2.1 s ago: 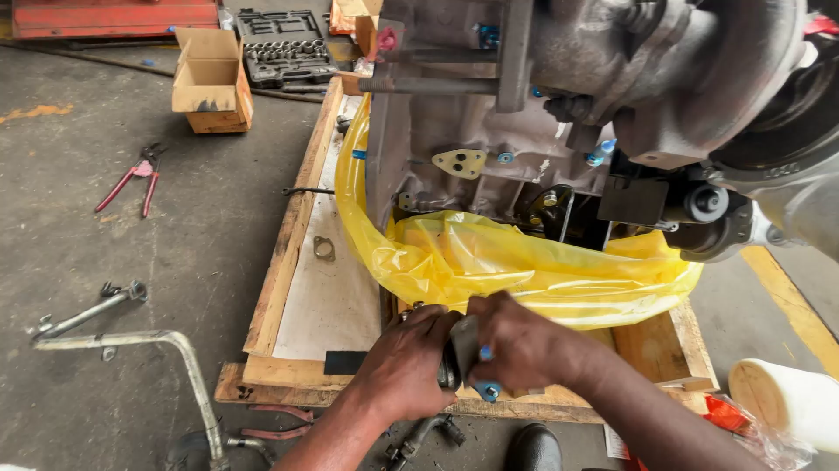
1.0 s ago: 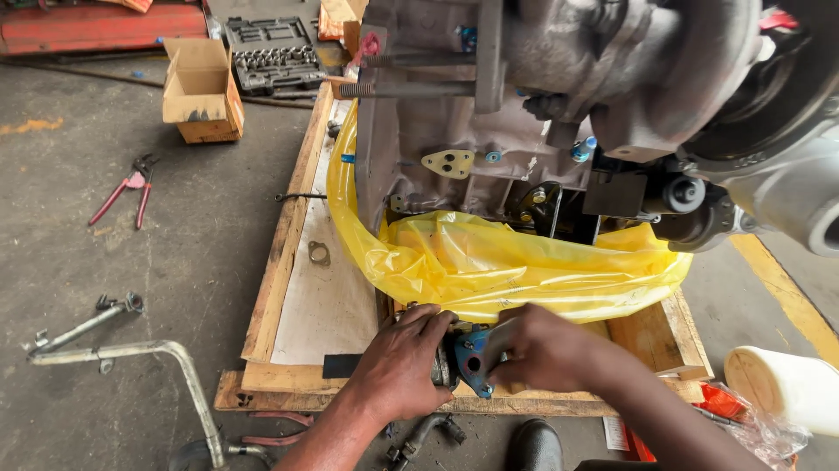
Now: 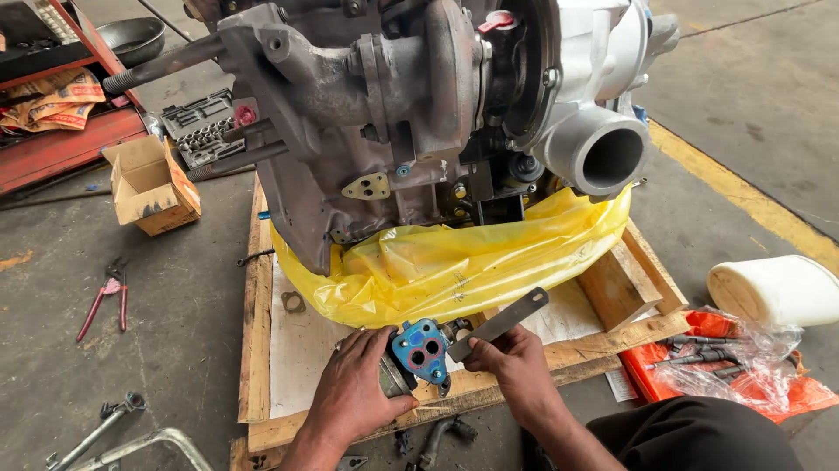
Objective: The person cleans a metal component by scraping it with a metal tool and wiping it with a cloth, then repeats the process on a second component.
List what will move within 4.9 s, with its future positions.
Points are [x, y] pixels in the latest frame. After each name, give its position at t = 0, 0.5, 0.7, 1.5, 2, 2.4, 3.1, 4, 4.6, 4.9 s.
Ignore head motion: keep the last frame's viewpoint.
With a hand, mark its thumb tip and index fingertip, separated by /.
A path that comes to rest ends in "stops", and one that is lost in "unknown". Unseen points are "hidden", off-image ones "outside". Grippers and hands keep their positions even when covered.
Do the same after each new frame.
flat metal scraper blade: [498, 324] [475, 318] [481, 317] [474, 324] [478, 328] [505, 342] [490, 357] [467, 352] [475, 373] [495, 355]
left hand: [410, 405]/[386, 322] [414, 405]/[386, 320] [414, 402]/[386, 322] [416, 403]/[387, 322] [415, 405]/[389, 323] [419, 401]/[386, 320] [414, 399]/[384, 319] [416, 398]/[385, 319] [425, 408]/[385, 317] [428, 413]/[387, 310]
right hand: [473, 341]/[472, 339] [459, 338]/[457, 328] [463, 335]/[460, 325] [460, 341]/[459, 335] [463, 348]/[461, 342] [483, 353]/[485, 342] [471, 363]/[465, 361] [450, 363]/[452, 376] [465, 378]/[470, 403] [479, 368]/[472, 368]

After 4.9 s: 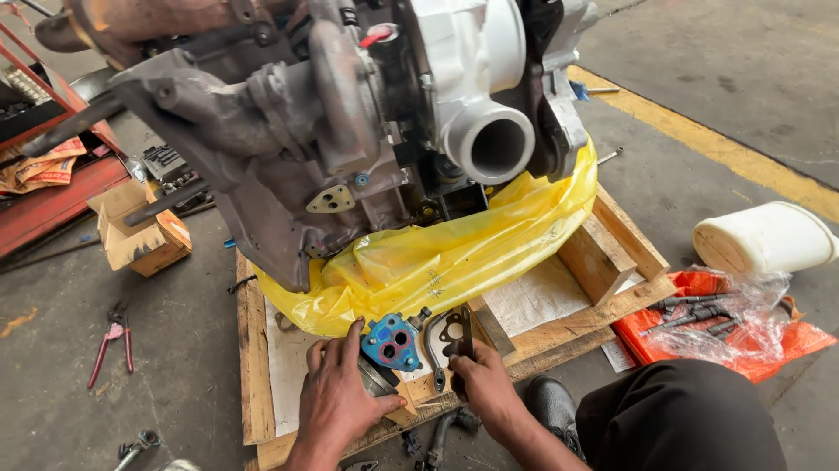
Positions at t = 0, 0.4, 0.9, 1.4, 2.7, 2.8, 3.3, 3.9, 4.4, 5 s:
metal housing with blue triangular gasket face: [387, 349] [386, 347] [381, 348] [361, 356] [364, 341] [366, 342] [366, 350] [370, 358] stops
flat metal scraper blade: [465, 344] [433, 364] [409, 409] [476, 337] [468, 389] [445, 398] [413, 394] [410, 387] [406, 399] [410, 405]
left hand: [402, 409]/[352, 315] [399, 398]/[353, 315] [400, 402]/[347, 315] [383, 403]/[334, 322] [379, 386]/[331, 320] [377, 385]/[331, 318] [382, 388]/[341, 319] [382, 393]/[350, 323] stops
right hand: [451, 359]/[445, 360] [414, 369]/[414, 359] [411, 405]/[412, 397] [469, 338]/[456, 353] [442, 451]/[455, 392] [446, 428]/[453, 413] [408, 417]/[408, 388] [414, 400]/[403, 390] [411, 411]/[403, 397] [412, 413]/[401, 401]

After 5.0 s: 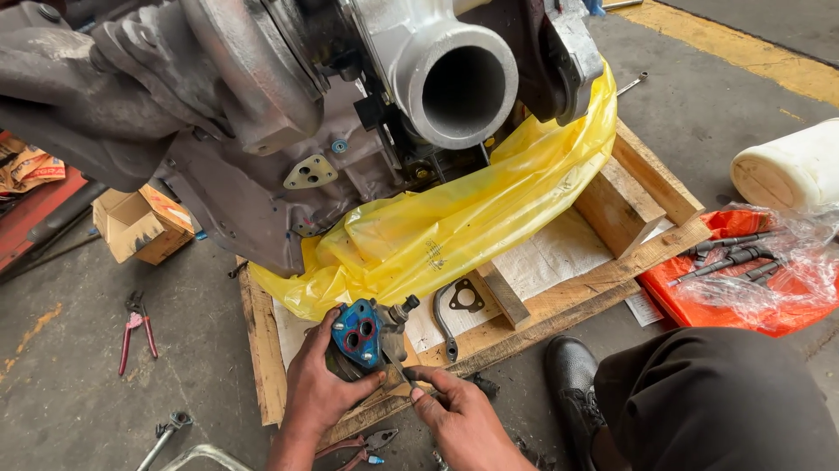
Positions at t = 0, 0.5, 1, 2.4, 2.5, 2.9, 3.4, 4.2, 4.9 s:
right hand: [413, 394]/[403, 379] [406, 395]/[401, 379] [408, 381]/[402, 368] [413, 389]/[404, 378] [411, 380]/[401, 371] [416, 393]/[411, 377] [423, 400]/[416, 386] [433, 392]/[428, 379] [427, 397]/[419, 383]

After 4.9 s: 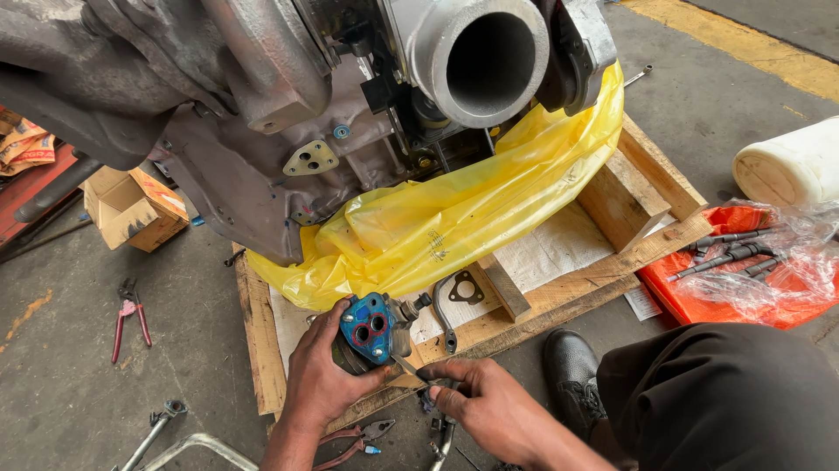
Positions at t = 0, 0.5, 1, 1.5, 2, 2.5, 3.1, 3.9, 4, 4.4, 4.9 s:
flat metal scraper blade: [421, 377] [412, 377] [419, 371] [415, 378] [413, 375] [413, 373] [411, 372] [419, 365] stops
right hand: [430, 395]/[422, 380] [417, 401]/[414, 383] [422, 384]/[422, 374] [423, 402]/[419, 385] [422, 399]/[421, 383] [417, 386]/[417, 370] [417, 389]/[414, 375] [426, 376]/[428, 370] [427, 377]/[422, 363] [420, 370]/[414, 367] [421, 376]/[411, 376]

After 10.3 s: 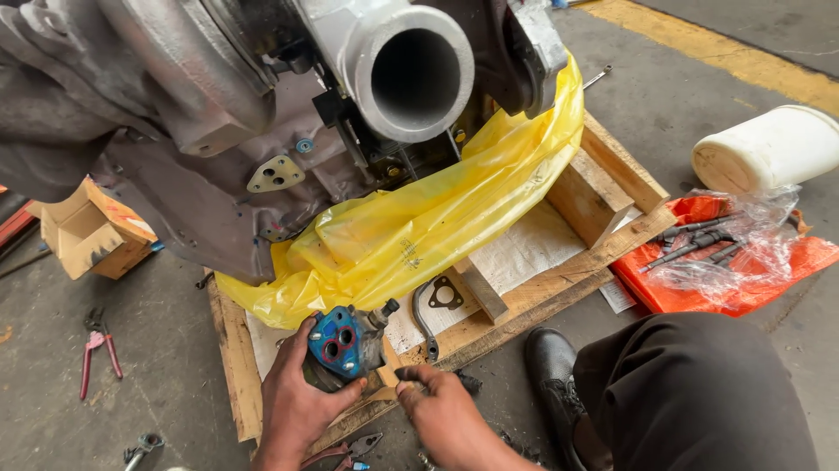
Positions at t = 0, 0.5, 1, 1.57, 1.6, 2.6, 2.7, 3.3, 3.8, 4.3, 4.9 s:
flat metal scraper blade: [395, 373] [395, 370] [395, 371] [390, 377] [394, 375] [379, 375] [382, 383] [378, 382] [382, 378] [381, 381] [394, 364]
right hand: [398, 388]/[400, 379] [402, 388]/[402, 376] [403, 391]/[402, 375] [403, 393]/[404, 377] [404, 395]/[405, 378] [387, 392]/[390, 370] [388, 404]/[389, 384] [388, 404]/[387, 389] [384, 399]/[385, 379] [386, 399]/[388, 382] [396, 382]/[400, 365]

